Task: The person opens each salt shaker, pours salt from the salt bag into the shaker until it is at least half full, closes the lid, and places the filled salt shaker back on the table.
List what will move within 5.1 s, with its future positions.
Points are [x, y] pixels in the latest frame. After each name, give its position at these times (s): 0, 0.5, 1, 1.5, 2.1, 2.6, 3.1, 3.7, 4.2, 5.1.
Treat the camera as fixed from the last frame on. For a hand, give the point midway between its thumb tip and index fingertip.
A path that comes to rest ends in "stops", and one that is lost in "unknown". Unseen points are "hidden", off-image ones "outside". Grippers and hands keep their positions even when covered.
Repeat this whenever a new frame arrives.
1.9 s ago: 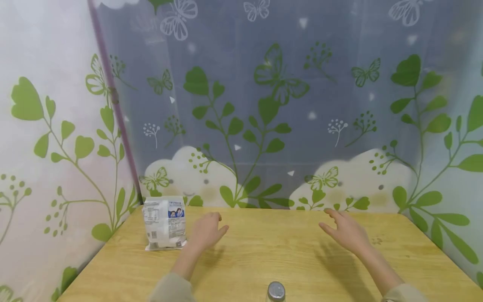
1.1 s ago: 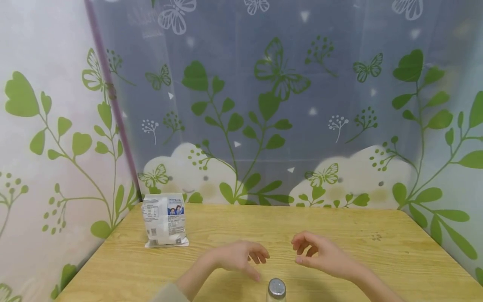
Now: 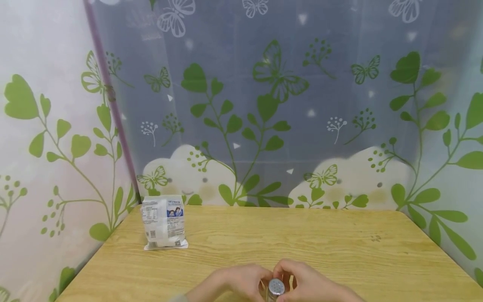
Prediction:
silver metal shaker lid: [276, 287] [275, 282] [275, 281] [275, 281] [276, 275] [276, 276] [274, 275] stops
left hand: [269, 293] [270, 292] [270, 293] [270, 292] [271, 287] [272, 288] [270, 288] [269, 288] [270, 284] [272, 281]
right hand: [274, 281] [274, 279] [273, 277] [273, 277] [273, 270] [272, 272] [269, 270] [269, 269] stops

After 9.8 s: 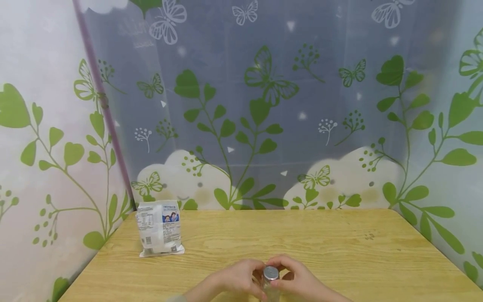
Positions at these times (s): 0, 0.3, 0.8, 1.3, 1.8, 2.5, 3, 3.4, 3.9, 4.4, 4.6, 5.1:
silver metal shaker lid: [271, 273] [271, 273] [271, 273] [271, 274] [272, 273] [271, 273] [271, 273] [271, 274] [272, 274] [273, 272] [277, 263] [292, 261]
right hand: [266, 265] [265, 267] [265, 265] [267, 267] [267, 267] [267, 266] [268, 266] [268, 265] [268, 267] [270, 264] [274, 254] [286, 254]

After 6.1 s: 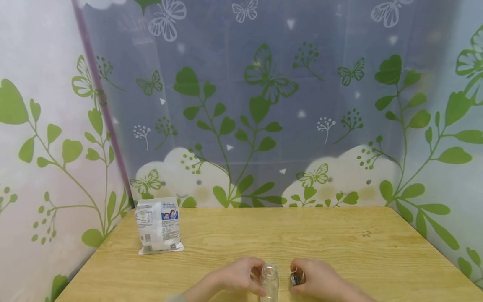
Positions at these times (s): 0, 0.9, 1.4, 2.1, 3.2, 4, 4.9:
left hand: [266, 279] [266, 278] [265, 270] [231, 230] [156, 188] [159, 197] [161, 203]
right hand: [287, 277] [287, 284] [285, 265] [268, 215] [199, 183] [187, 223] [179, 238]

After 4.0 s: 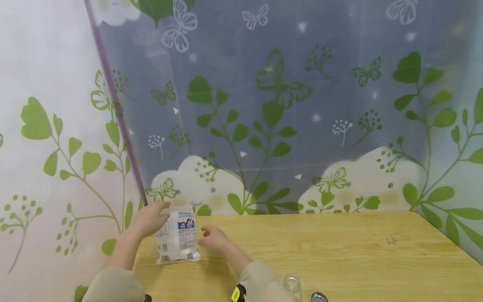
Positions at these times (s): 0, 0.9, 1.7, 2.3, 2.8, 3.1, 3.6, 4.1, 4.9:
white plastic salt bag: [177, 235] [175, 238] [178, 229] [184, 216] [208, 208] [226, 209] [248, 209] [280, 210] [323, 232]
left hand: [175, 205] [177, 211] [176, 198] [173, 186] [191, 182] [206, 183] [222, 192] [249, 194] [285, 215]
right hand: [202, 231] [195, 246] [192, 239] [204, 224] [230, 214] [245, 214] [268, 214] [299, 210] [346, 227]

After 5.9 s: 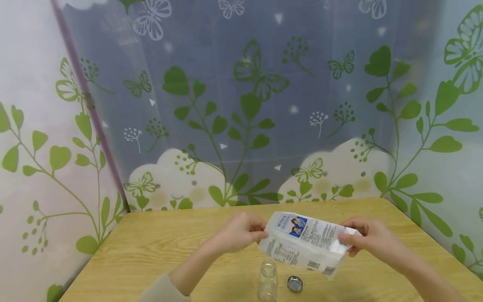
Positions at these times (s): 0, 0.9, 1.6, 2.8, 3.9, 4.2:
white plastic salt bag: [306, 242] [301, 246] [298, 245] [296, 244] stops
left hand: [266, 232] [262, 239] [259, 241] [257, 243] stops
right hand: [331, 230] [325, 229] [322, 226] [320, 223] stops

